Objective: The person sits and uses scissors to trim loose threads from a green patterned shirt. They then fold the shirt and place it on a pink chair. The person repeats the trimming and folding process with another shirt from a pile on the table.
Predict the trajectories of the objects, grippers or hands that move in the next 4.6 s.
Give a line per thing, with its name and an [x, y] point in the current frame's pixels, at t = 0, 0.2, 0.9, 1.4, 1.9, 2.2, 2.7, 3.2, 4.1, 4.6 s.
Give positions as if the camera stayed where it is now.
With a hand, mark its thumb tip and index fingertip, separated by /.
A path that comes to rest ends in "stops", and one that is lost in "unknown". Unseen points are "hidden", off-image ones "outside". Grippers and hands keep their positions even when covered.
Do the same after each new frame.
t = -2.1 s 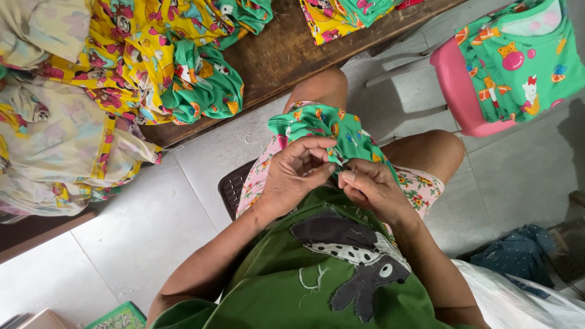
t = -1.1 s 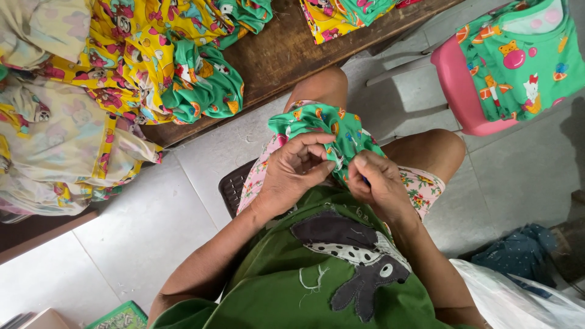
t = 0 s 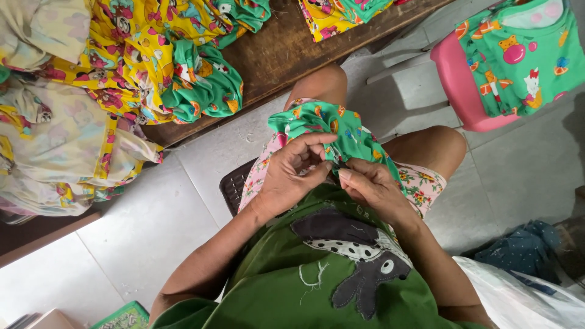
green patterned shirt: [335, 130] [335, 130] [334, 128] [343, 136] [323, 132] [338, 133] [329, 168] [336, 150] [353, 168] [329, 150]
blue-handled thread snips: [340, 166] [341, 166] [365, 155] [430, 136] [387, 145] [506, 143] [515, 130] [426, 133] [479, 163] [393, 128]
left hand: [331, 165]/[332, 137] [332, 165]/[333, 137] [335, 169]/[336, 138] [254, 144]/[257, 126] [221, 116]/[225, 124] [181, 89]/[183, 95] [306, 65]/[314, 0] [315, 134]/[307, 95] [347, 210]/[341, 188] [328, 178]/[338, 167]
right hand: [340, 171]/[344, 189] [341, 172]/[345, 189] [333, 165]/[340, 155] [409, 139]/[414, 135] [360, 149]/[371, 149] [458, 139]/[469, 133] [473, 117]/[480, 104] [385, 131]/[400, 138] [411, 184]/[429, 167] [363, 122]/[372, 123]

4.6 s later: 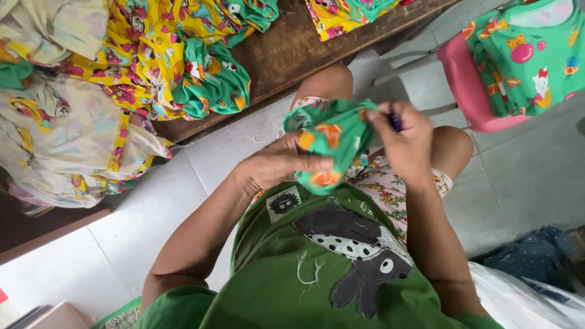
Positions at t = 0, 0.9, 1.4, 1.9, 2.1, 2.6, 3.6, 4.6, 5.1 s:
green patterned shirt: [331, 139] [329, 130] [325, 130] [321, 130] [324, 126] [321, 121] [327, 118] stops
blue-handled thread snips: [394, 119] [394, 116] [377, 132] [381, 127] [377, 134] [378, 137] [369, 136] [358, 155] [367, 150]
left hand: [329, 163]/[339, 153] [324, 125]/[324, 118] [311, 106]/[340, 109] [307, 123]/[302, 126] [308, 127]/[299, 117] [331, 150]/[315, 143] [330, 139]/[327, 134] [332, 144]/[337, 140] [334, 144]/[338, 140]
right hand: [365, 113]/[373, 115] [369, 132]/[371, 130] [352, 146]/[348, 136] [361, 135]/[360, 140] [356, 137]/[355, 142] [351, 138]/[351, 134] [365, 138]/[360, 148] [348, 160]/[349, 165] [363, 152]/[355, 154]

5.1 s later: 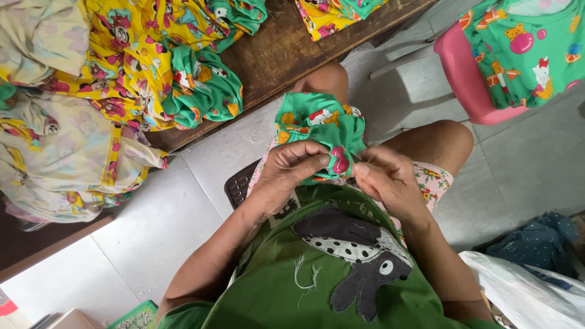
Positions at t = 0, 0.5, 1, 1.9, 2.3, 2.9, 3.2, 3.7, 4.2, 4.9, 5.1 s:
blue-handled thread snips: [362, 163] [364, 167] [369, 163] [362, 168] [358, 177] [358, 179] [377, 165] [379, 160] [375, 159] [373, 162] [372, 163]
left hand: [327, 159]/[332, 153] [335, 164]/[340, 157] [332, 162]/[338, 158] [329, 161]/[333, 158] [329, 171]/[333, 170] [325, 177]/[330, 177] [340, 169]/[346, 164] [341, 167]/[345, 161] [342, 166]/[344, 162] [345, 167]/[346, 156] [343, 167]/[346, 156]
right hand: [358, 165]/[350, 168] [347, 167]/[349, 162] [346, 167]/[352, 164] [351, 176]/[352, 170] [345, 186]/[347, 179] [347, 191]/[350, 179] [346, 173]/[354, 165] [352, 171]/[357, 167] [353, 169]/[355, 165] [350, 172]/[350, 164] [350, 174]/[349, 166]

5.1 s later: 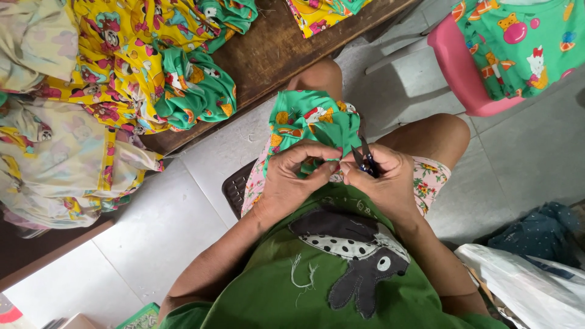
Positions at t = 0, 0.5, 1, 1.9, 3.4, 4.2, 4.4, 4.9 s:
green patterned shirt: [314, 126] [316, 126] [321, 126] [323, 127] [321, 127] [315, 128] [315, 130] [303, 131]
blue-handled thread snips: [365, 159] [359, 171] [361, 175] [363, 180] [356, 152] [373, 143] [388, 132] [376, 144]
left hand: [335, 164]/[338, 152] [334, 167]/[335, 143] [336, 177]/[339, 137] [335, 188]/[342, 144] [328, 167]/[339, 165] [314, 168]/[314, 176] [311, 165]/[310, 172] [314, 156]/[310, 164]
right hand: [344, 170]/[342, 162] [343, 180]/[347, 167] [352, 185]/[357, 173] [353, 189]/[358, 192] [330, 158]/[340, 161] [336, 166]/[347, 154] [351, 149]/[363, 143] [336, 158]/[351, 154]

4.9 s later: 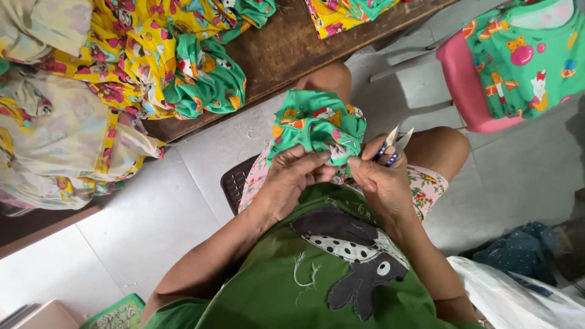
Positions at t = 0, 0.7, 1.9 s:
blue-handled thread snips: [391, 148] [384, 128] [357, 160]
left hand: [328, 155]/[323, 163] [302, 145]/[308, 138] [315, 145]/[320, 147]
right hand: [350, 158]/[366, 156] [343, 138]/[356, 138] [340, 162]/[353, 175]

